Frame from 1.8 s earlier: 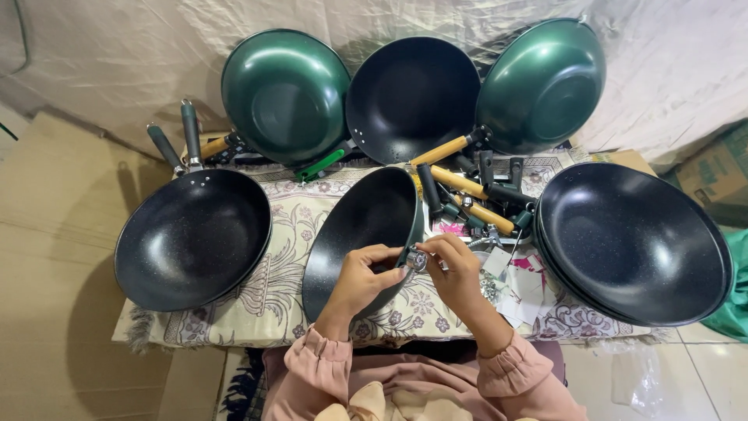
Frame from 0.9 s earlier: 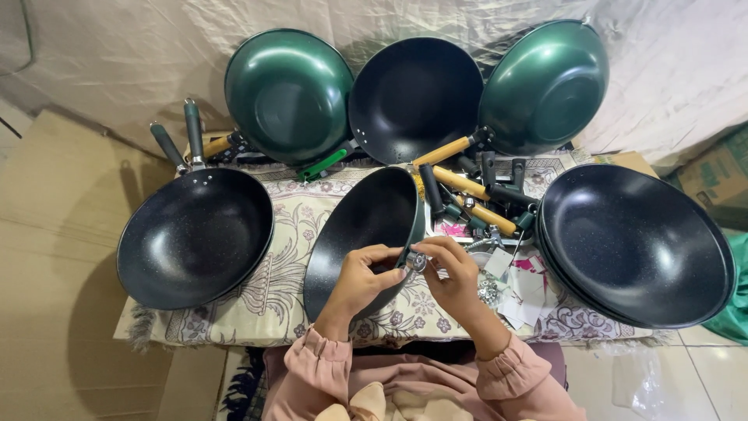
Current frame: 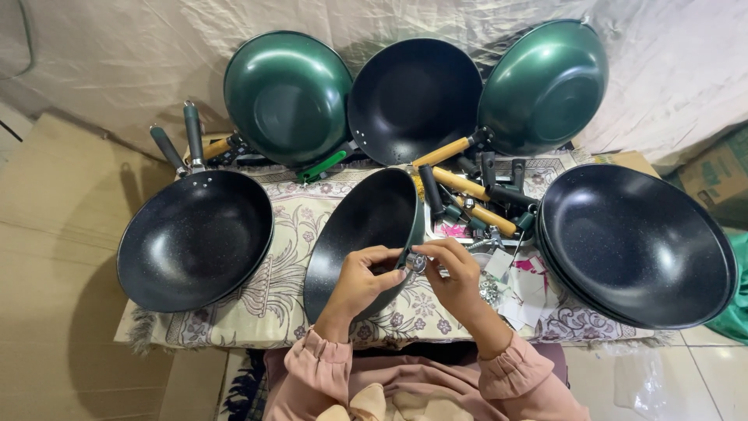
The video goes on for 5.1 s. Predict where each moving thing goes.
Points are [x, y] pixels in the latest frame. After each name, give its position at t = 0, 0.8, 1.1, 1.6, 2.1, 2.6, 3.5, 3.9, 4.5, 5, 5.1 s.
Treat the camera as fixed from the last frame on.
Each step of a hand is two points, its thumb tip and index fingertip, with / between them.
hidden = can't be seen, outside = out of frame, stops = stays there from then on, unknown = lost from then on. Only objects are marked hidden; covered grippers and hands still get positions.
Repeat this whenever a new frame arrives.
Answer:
right hand: [426, 253]/[413, 247] [432, 254]/[415, 248] [430, 254]/[416, 246] [426, 252]/[412, 245] [427, 254]/[416, 246] [427, 255]/[419, 251] [425, 252]/[421, 249] [437, 255]/[419, 251] [425, 258]/[423, 251] [427, 262]/[427, 256] [428, 262]/[428, 257]

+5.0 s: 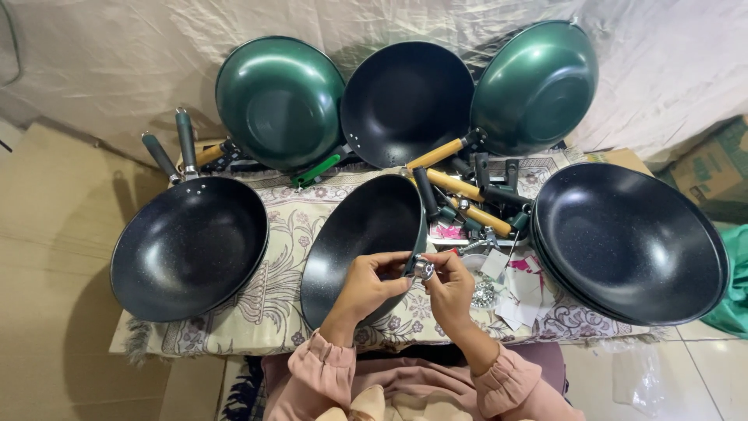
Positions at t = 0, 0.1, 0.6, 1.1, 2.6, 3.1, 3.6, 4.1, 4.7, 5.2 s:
black wok with green exterior and no handle: [362, 244] [362, 245] [364, 250] [361, 251] [359, 255] [356, 259] stops
metal handle bracket: [424, 269] [424, 268] [435, 269] [447, 266] [445, 231] [433, 221] [431, 214] [416, 194] [381, 177] [351, 171]
left hand: [412, 284]/[412, 255] [414, 286]/[414, 256] [423, 283]/[421, 257] [440, 275]/[430, 254] [302, 236]/[299, 224] [297, 248]/[290, 230] [293, 255]/[287, 236] [299, 267]/[285, 246] [328, 288]/[295, 257] [328, 287]/[297, 253]
right hand: [422, 262]/[422, 256] [423, 263]/[423, 257] [431, 259]/[433, 254] [466, 249]/[443, 251] [431, 240]/[462, 212] [420, 224]/[433, 209] [420, 243]/[447, 215] [417, 264]/[427, 228] [410, 226]/[410, 200] [399, 209]/[388, 184]

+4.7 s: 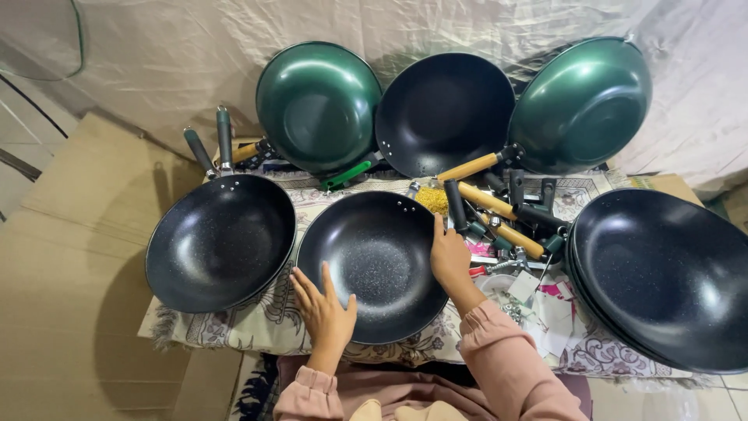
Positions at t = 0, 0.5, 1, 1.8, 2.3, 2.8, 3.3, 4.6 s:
black wok with green exterior and no handle: [373, 267] [378, 269] [384, 270] [390, 275] stops
metal handle bracket: [413, 189] [383, 182] [382, 183] [377, 187] [374, 186] [369, 185] stops
red-handled screwdriver: [477, 271] [477, 271] [477, 271] hidden hidden hidden [484, 260] [377, 235]
left hand: [352, 296]/[322, 263] [352, 295]/[324, 259] [348, 261]/[325, 222] [335, 250]/[324, 224] [334, 250]/[323, 225] [332, 251]/[321, 226] [326, 251]/[321, 226] [341, 229]/[339, 205]
right hand: [438, 240]/[440, 214] [429, 222]/[418, 196] [430, 223]/[417, 197] [429, 212]/[426, 194] [472, 252]/[470, 246] [474, 273]/[469, 267] [502, 247]/[488, 243] [390, 248]/[383, 230]

